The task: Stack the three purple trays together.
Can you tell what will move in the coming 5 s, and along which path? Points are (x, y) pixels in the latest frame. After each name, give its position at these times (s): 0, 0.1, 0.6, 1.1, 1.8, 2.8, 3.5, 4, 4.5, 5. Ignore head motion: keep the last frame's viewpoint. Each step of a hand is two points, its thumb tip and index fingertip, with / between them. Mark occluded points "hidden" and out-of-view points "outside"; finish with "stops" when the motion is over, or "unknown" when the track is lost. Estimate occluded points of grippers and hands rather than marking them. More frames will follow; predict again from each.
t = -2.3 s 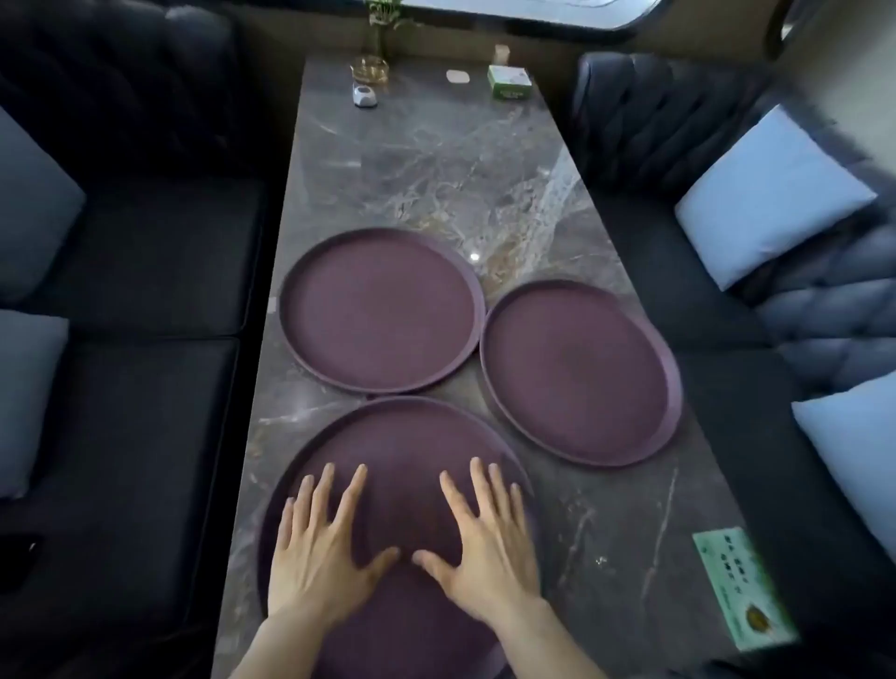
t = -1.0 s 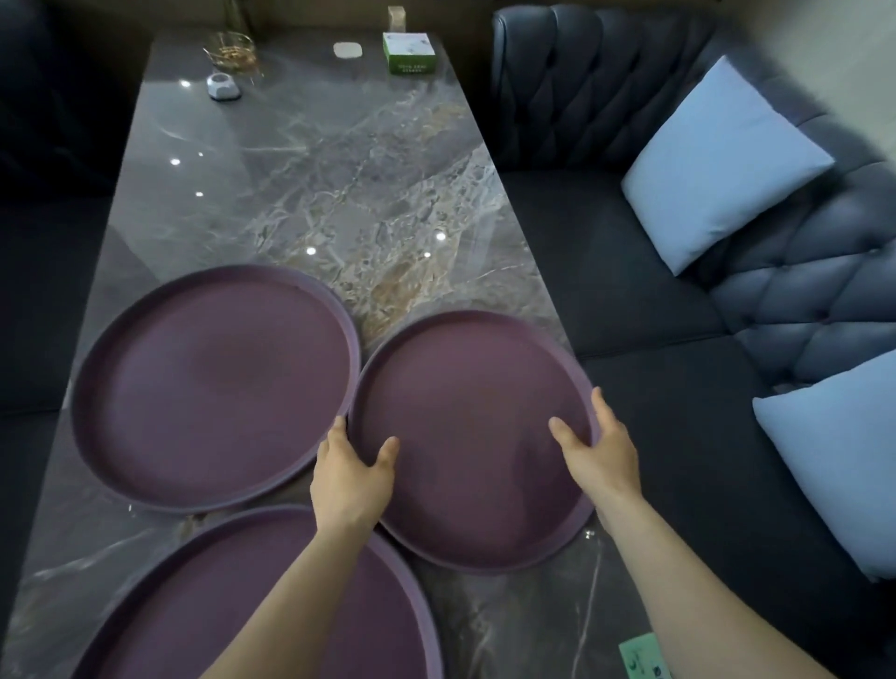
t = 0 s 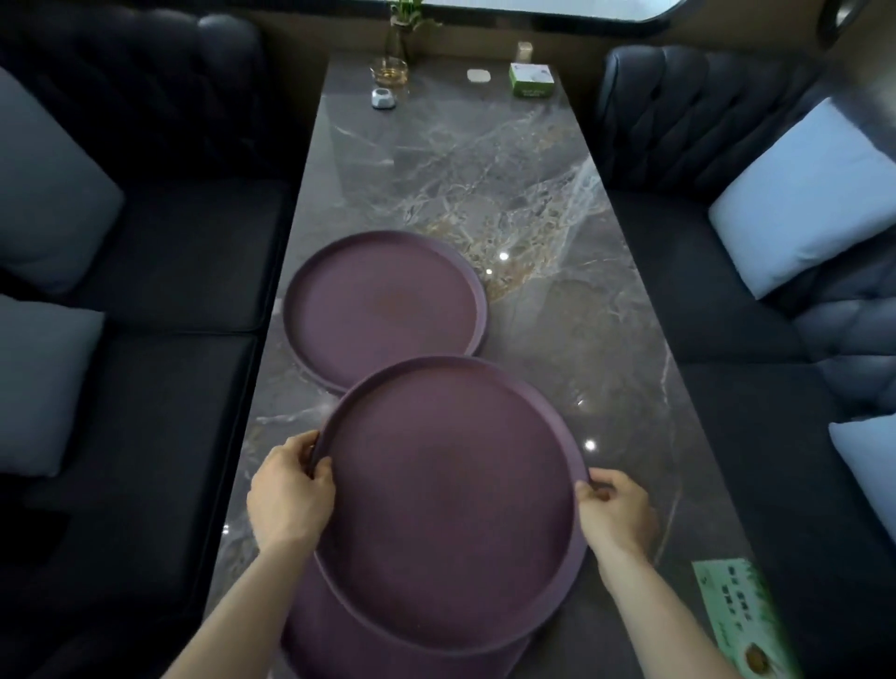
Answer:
round purple tray: (449, 501) (430, 526) (420, 548) (418, 542) (413, 526) (413, 526) hidden hidden hidden hidden
round purple tray: (384, 304) (384, 304) (384, 304) (384, 304) (385, 311) (395, 344) (406, 534) (407, 560) (406, 558) (406, 535)
left hand: (326, 461)/(319, 436) (302, 487)/(294, 461) (277, 536)/(272, 500) (282, 503)/(272, 496) (305, 301)/(270, 315) (271, 322)/(250, 309) (264, 514)/(258, 496) (264, 538)/(266, 517) (263, 537)/(263, 518) (305, 494)/(261, 494)
right hand: (580, 483)/(582, 476) (561, 507)/(562, 499) (548, 547)/(544, 533) (541, 507)/(546, 514) (483, 303)/(506, 294) (513, 317)/(525, 313) (537, 533)/(543, 528) (546, 560)/(549, 548) (547, 557)/(548, 552) (501, 523)/(541, 527)

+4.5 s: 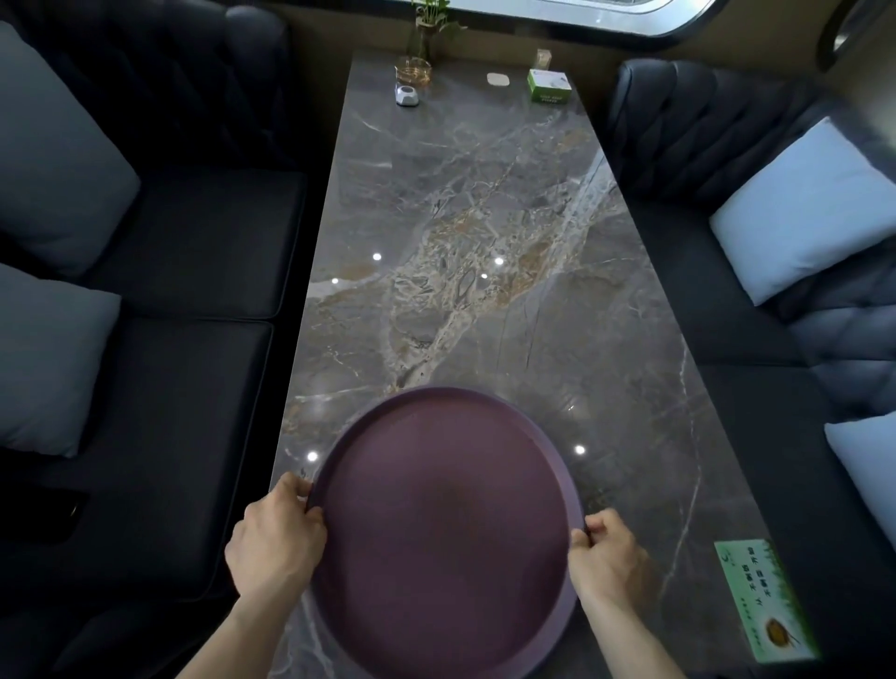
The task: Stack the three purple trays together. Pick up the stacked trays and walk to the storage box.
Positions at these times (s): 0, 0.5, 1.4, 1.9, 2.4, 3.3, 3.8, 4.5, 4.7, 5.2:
round purple tray: (444, 535) (446, 512) outside outside hidden hidden hidden hidden hidden hidden
left hand: (312, 509)/(310, 491) (356, 467)/(309, 467) outside outside unknown
right hand: (583, 533)/(584, 528) (541, 499)/(577, 505) outside outside unknown

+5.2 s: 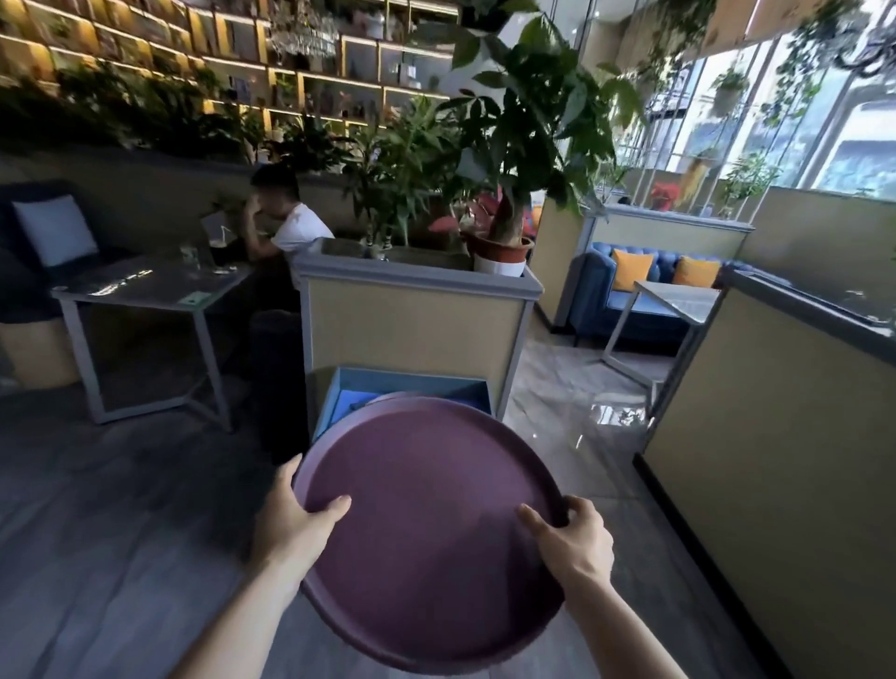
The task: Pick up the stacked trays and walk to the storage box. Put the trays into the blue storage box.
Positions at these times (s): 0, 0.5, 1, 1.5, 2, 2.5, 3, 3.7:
round purple tray: (428, 532) (416, 433) (415, 419) stops
left hand: (349, 498)/(302, 455) (369, 423)/(333, 405) (376, 421)/(349, 419) (376, 427)/(353, 425) (375, 433)/(348, 428) (376, 430)/(351, 426) (376, 431)/(349, 426) (408, 430)/(391, 397)
right hand: (518, 503)/(559, 499) (479, 426)/(497, 434) (467, 417)/(476, 419) (455, 422)/(471, 423) (451, 426)/(467, 424) (450, 428)/(467, 425) (453, 430)/(469, 426) (428, 435)/(442, 401)

